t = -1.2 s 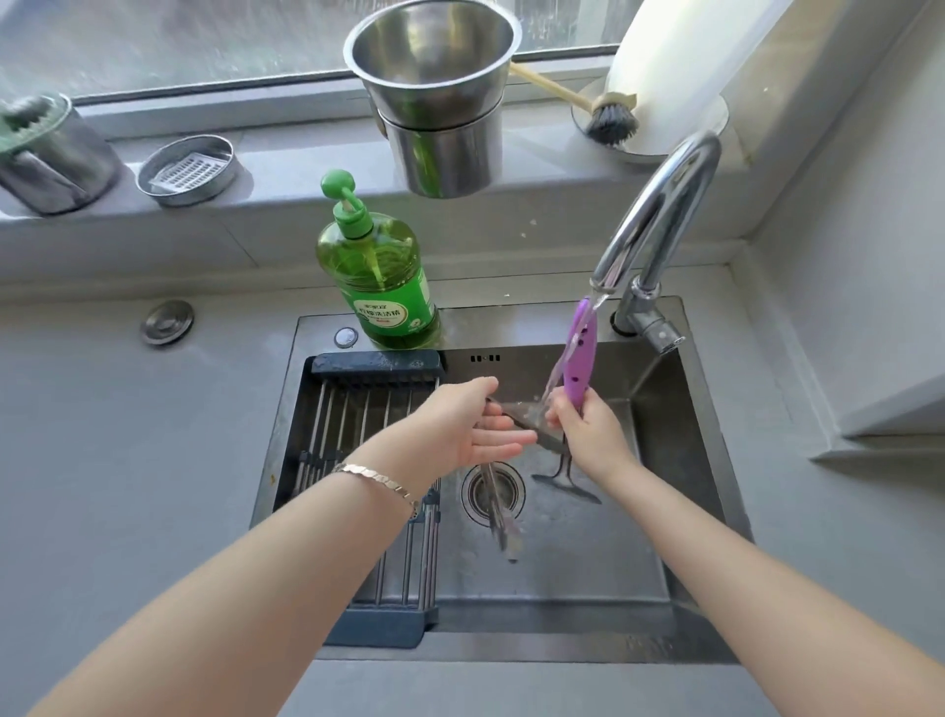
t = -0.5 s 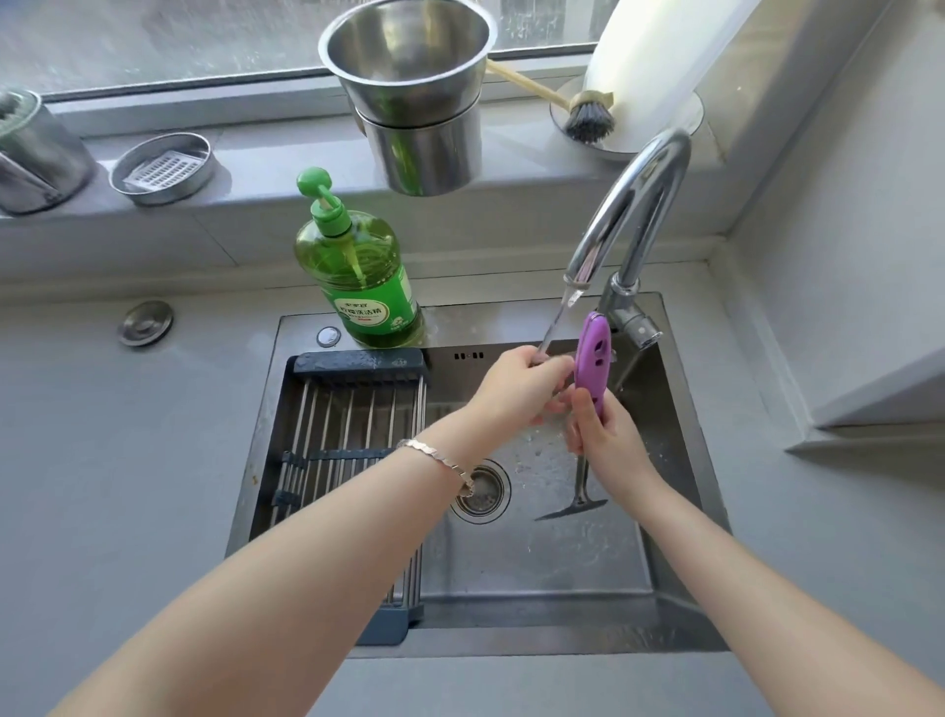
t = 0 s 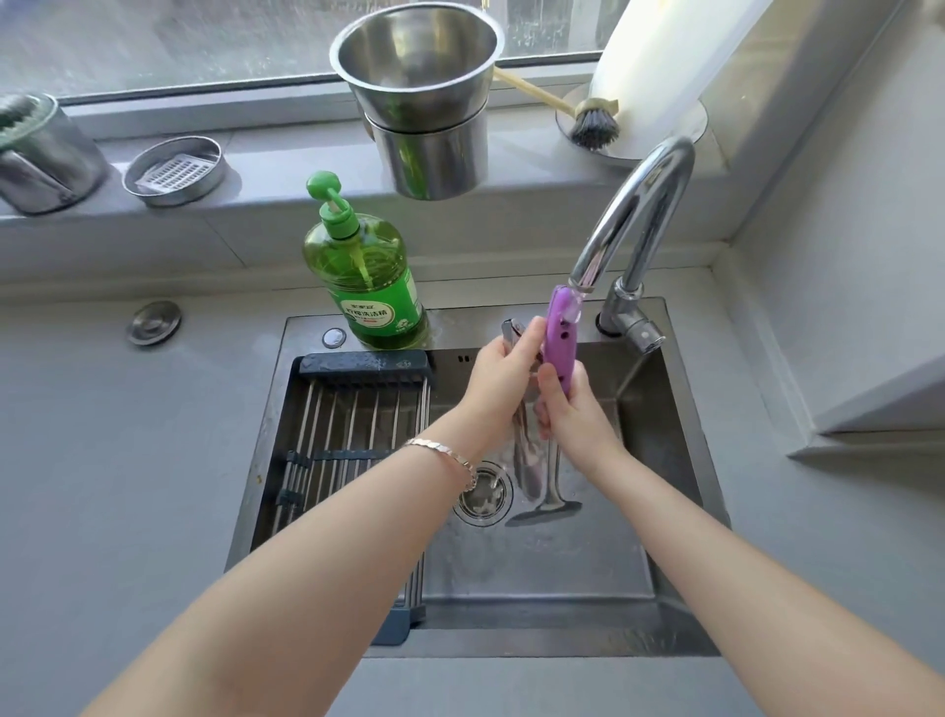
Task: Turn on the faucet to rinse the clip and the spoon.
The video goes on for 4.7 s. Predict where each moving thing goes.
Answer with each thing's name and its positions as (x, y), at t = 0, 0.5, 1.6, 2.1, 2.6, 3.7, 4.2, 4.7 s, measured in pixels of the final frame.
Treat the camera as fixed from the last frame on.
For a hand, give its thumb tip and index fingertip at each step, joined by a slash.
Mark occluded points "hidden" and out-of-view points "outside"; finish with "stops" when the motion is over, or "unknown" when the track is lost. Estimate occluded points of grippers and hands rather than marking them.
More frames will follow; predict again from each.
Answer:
purple-handled metal spatula: (555, 404) (548, 402) (494, 399) (497, 410) (517, 459) (586, 507) (474, 508) (403, 517)
metal tongs (clip): (523, 414) (523, 417) (478, 426) (476, 441) (486, 494) (456, 479) (350, 499) (349, 526)
chrome faucet lever handle: (644, 352) (644, 352) (654, 348) (639, 332) (647, 337) stops
left hand: (548, 318)/(549, 350) (570, 326)/(557, 341) (492, 341)/(475, 344) (507, 357)/(486, 365) (566, 458)/(527, 426) (453, 461)/(413, 476) (347, 499)/(336, 521) (327, 527)/(316, 522)
right hand: (535, 361)/(534, 358) (523, 356)/(531, 352) (644, 355)/(664, 337) (605, 334)/(632, 327) (500, 447)/(499, 444) (617, 537)/(585, 486) (470, 516)/(469, 472) (395, 521)/(401, 477)

